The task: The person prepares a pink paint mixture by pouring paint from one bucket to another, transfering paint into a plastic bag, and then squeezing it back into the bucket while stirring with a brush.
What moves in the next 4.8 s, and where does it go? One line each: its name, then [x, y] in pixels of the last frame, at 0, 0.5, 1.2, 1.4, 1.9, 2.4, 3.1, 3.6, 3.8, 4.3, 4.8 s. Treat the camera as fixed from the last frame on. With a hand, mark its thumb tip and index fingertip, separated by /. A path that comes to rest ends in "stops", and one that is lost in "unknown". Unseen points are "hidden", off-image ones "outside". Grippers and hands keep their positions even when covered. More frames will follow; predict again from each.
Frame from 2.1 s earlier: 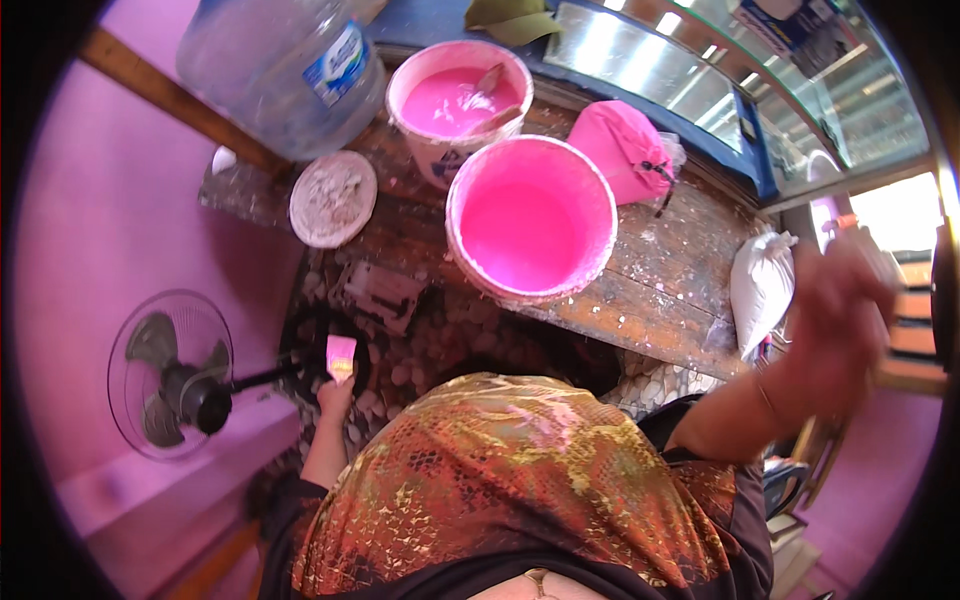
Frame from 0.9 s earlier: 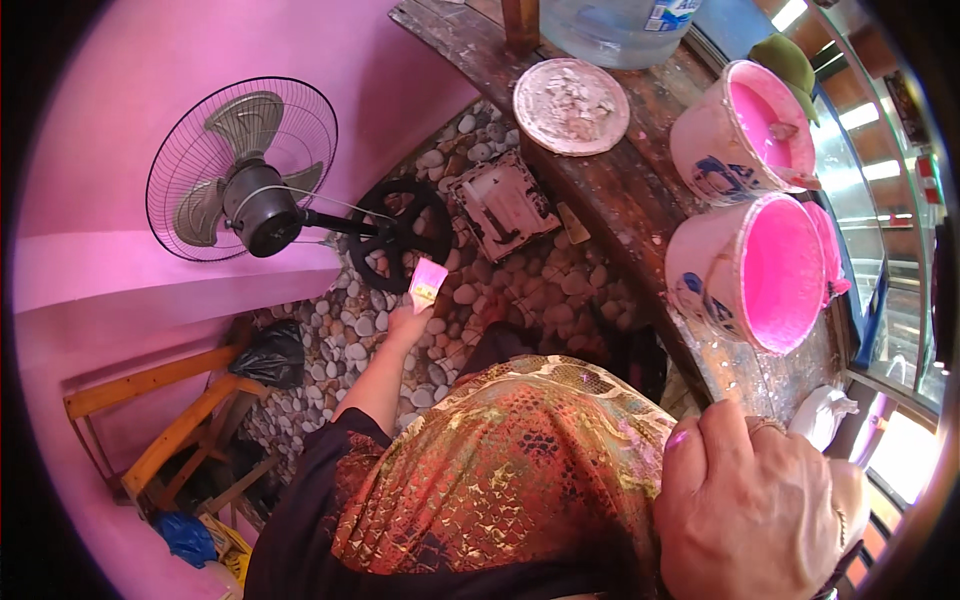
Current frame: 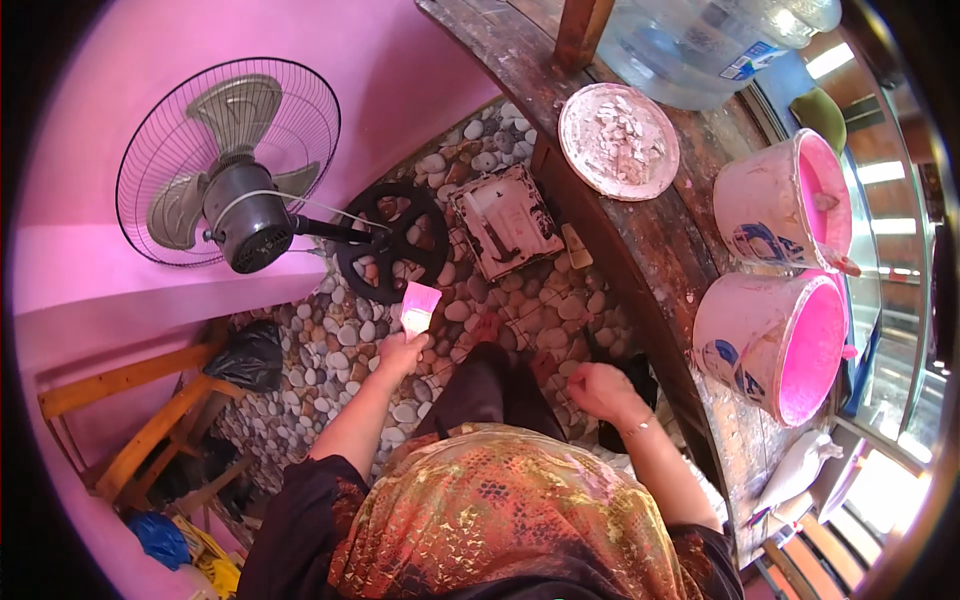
paintbrush with pink bristles and red handle: [415, 319] [455, 328] [434, 314] [432, 310] [449, 328] [422, 331] [393, 319] [378, 282] [377, 281] [406, 303] [419, 335]
hammer with paint-coated handle: [492, 240] [492, 240] [492, 240] [486, 231] [476, 263] [552, 365] [860, 441] [859, 358] [860, 375] [873, 378] [871, 368]
left hand: [426, 336]/[421, 347] [463, 335]/[458, 350] [440, 324]/[438, 336] [436, 319]/[436, 331] [457, 337]/[455, 348] [435, 341]/[426, 352] [408, 324]/[404, 341] [394, 291]/[381, 306] [394, 290]/[383, 304] [424, 310]/[414, 325] [436, 340]/[433, 360]
right hand: [574, 391]/[577, 385] [548, 329]/[551, 332] [508, 256]/[513, 251] [505, 258]/[512, 251] [504, 274]/[505, 284] [575, 402]/[592, 385] [855, 410]/[863, 403] [821, 345]/[835, 340] [824, 361]/[839, 360] [833, 364]/[846, 359] [832, 356]/[843, 349]

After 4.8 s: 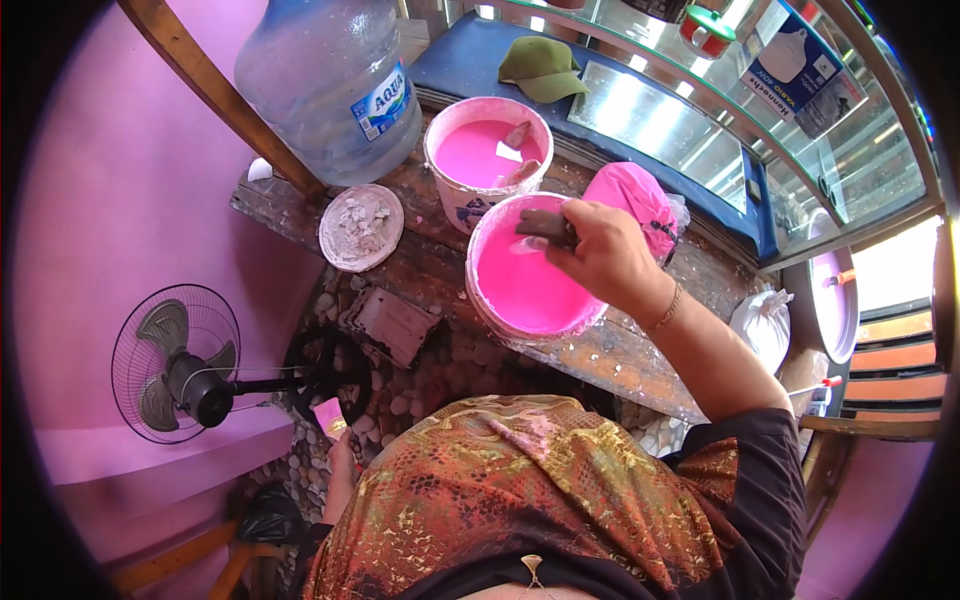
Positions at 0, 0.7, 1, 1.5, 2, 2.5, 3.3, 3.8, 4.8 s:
paintbrush with pink bristles and red handle: [336, 427] [315, 391] [326, 381] [334, 392] [339, 399] [342, 404] [341, 389] [340, 387] [348, 382]
hammer with paint-coated handle: [542, 234] [572, 249] [540, 265] [546, 272] [544, 269] [540, 273] [575, 252] [587, 254] [651, 274]
left hand: [349, 426]/[357, 442] [332, 392]/[334, 401] [342, 385]/[343, 394] [349, 394]/[352, 403] [354, 400]/[356, 410] [357, 404]/[358, 417] [355, 394]/[358, 408] [355, 391]/[357, 407] [363, 385]/[364, 398]
right hand: [552, 253]/[570, 236] [584, 262]/[598, 245] [550, 281]/[574, 265] [555, 288]/[580, 270] [554, 285]/[576, 265] [550, 290]/[570, 268] [585, 272]/[603, 256] [587, 270]/[613, 256] [751, 274]/[758, 242]

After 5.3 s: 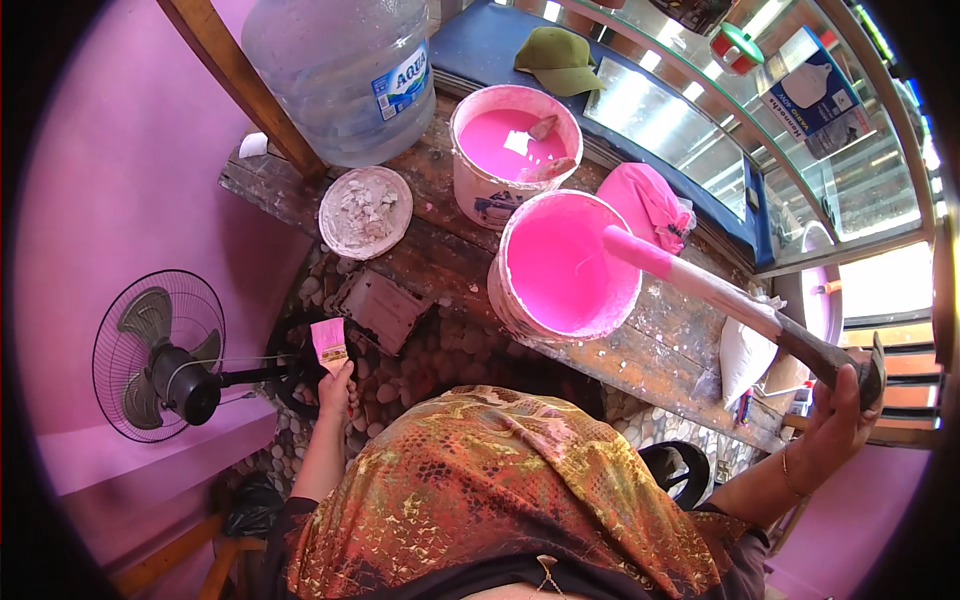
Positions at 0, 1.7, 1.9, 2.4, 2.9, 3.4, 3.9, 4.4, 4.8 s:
paintbrush with pink bristles and red handle: [333, 354] [309, 357] [314, 346] [323, 322] [368, 194] [420, 152] [423, 142] [396, 158] [391, 158]
hammer with paint-coated handle: [742, 309] [588, 284] [605, 246] [600, 252] [613, 303] [632, 290] [630, 285] [630, 278] [619, 271]
white bucket of pale pink paint with submerged tools: [513, 150] [513, 150] [513, 150] [513, 150] [513, 150] [513, 150] [514, 147] [493, 156] [485, 157]
left hand: [349, 360]/[347, 377] [322, 361]/[321, 374] [326, 356]/[324, 369] [338, 336]/[335, 346] [397, 212]/[394, 225] [465, 148]/[444, 154] [464, 159]/[451, 150] [440, 172]/[423, 152] [432, 171]/[418, 153]
right hand: [847, 371]/[862, 352] [587, 291]/[613, 289] [605, 255]/[631, 256] [594, 265]/[626, 265] [623, 309]/[647, 306] [655, 305]/[670, 292] [649, 294]/[668, 290] [651, 292]/[669, 284] [648, 273]/[653, 272]

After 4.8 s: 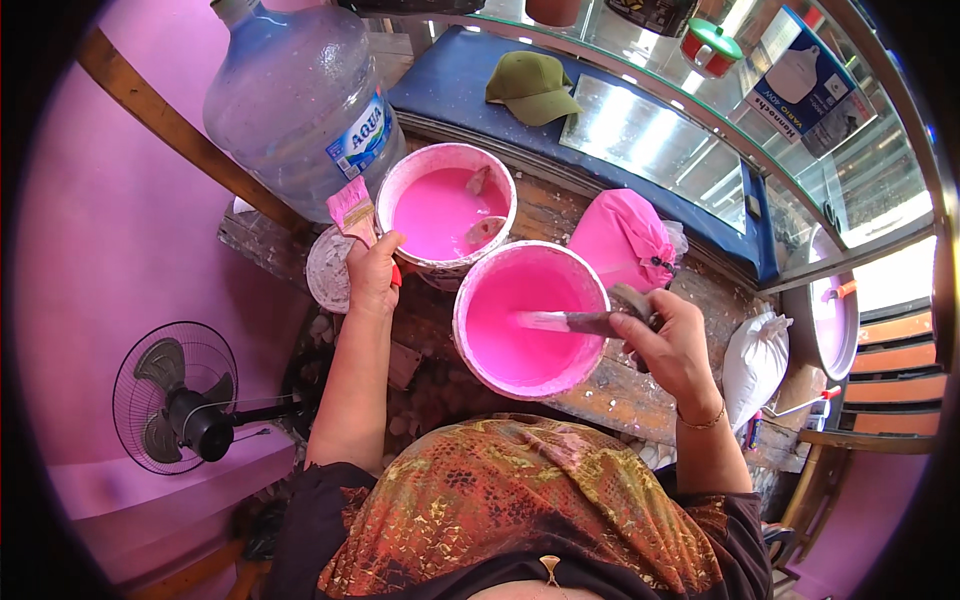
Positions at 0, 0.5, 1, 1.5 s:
paintbrush with pink bristles and red handle: [358, 219] [388, 309] [457, 332] [376, 315]
hammer with paint-coated handle: [586, 322] [617, 322] [630, 327] [666, 337]
white bucket of bright pink paint: [531, 319] [531, 319] [559, 322] [582, 326]
left hand: [398, 229]/[387, 209] [417, 330]/[419, 325] [473, 378]/[486, 345] [415, 332]/[416, 335]
right hand: [617, 324]/[626, 319] [668, 316]/[676, 311] [667, 322]/[684, 320] [707, 338]/[722, 337]

